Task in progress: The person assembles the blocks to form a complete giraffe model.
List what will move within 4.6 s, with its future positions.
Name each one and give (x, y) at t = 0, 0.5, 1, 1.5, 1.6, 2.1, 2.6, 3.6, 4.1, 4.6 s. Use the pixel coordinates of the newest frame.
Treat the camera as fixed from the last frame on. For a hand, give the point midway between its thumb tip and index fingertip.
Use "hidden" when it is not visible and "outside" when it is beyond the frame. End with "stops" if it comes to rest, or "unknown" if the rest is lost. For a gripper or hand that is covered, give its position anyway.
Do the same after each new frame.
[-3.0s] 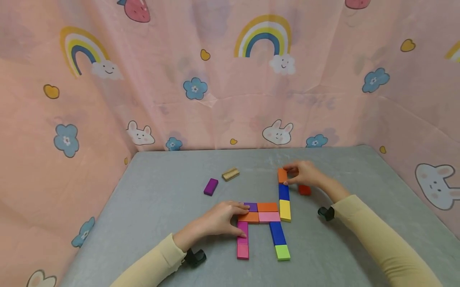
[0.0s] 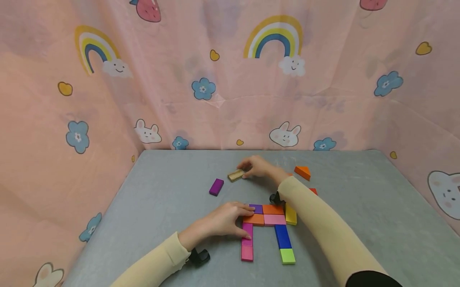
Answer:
tan wooden block: (236, 175) (247, 174) (247, 180) (246, 181) (246, 181) (246, 180) (250, 176) (285, 165) stops
right hand: (246, 172) (259, 173) (263, 183) (258, 177) (256, 176) (253, 180) (257, 175) (291, 164) stops

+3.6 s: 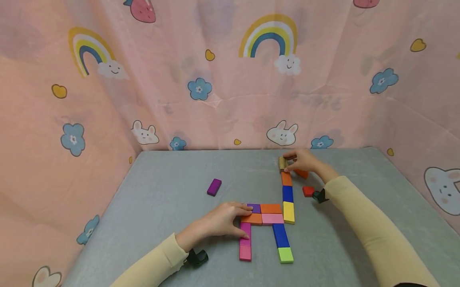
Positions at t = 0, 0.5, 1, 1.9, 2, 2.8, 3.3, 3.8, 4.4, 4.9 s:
small red square block: (308, 191) (308, 191) (308, 191) (308, 191) (308, 191) (308, 191) (306, 183) (294, 161) (285, 156) (285, 157)
right hand: (288, 163) (290, 164) (290, 164) (311, 182) (313, 185) (314, 191) (312, 183) (300, 161) (291, 154) (292, 156)

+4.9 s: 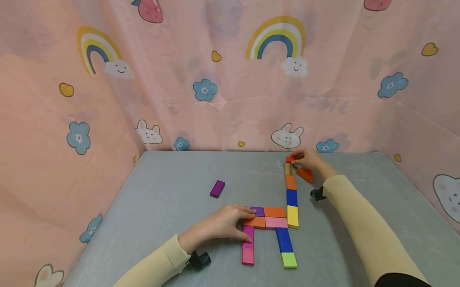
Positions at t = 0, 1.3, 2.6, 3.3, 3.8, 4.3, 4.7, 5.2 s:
orange triangular block: (305, 175) (305, 175) (306, 174) (306, 163) stops
right hand: (296, 159) (309, 161) (316, 173) (316, 162) (313, 162) (314, 162) (315, 171) (297, 200)

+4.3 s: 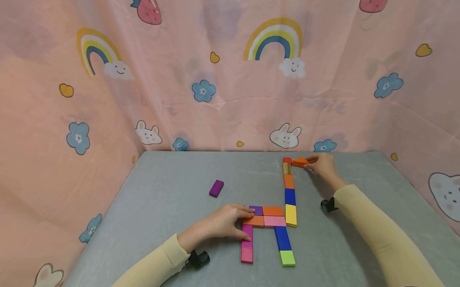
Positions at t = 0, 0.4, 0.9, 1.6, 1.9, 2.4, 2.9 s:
left hand: (259, 226) (259, 226) (259, 226) (250, 201) (230, 184) (224, 189) (224, 190)
right hand: (312, 161) (313, 170) (295, 199) (294, 204) stops

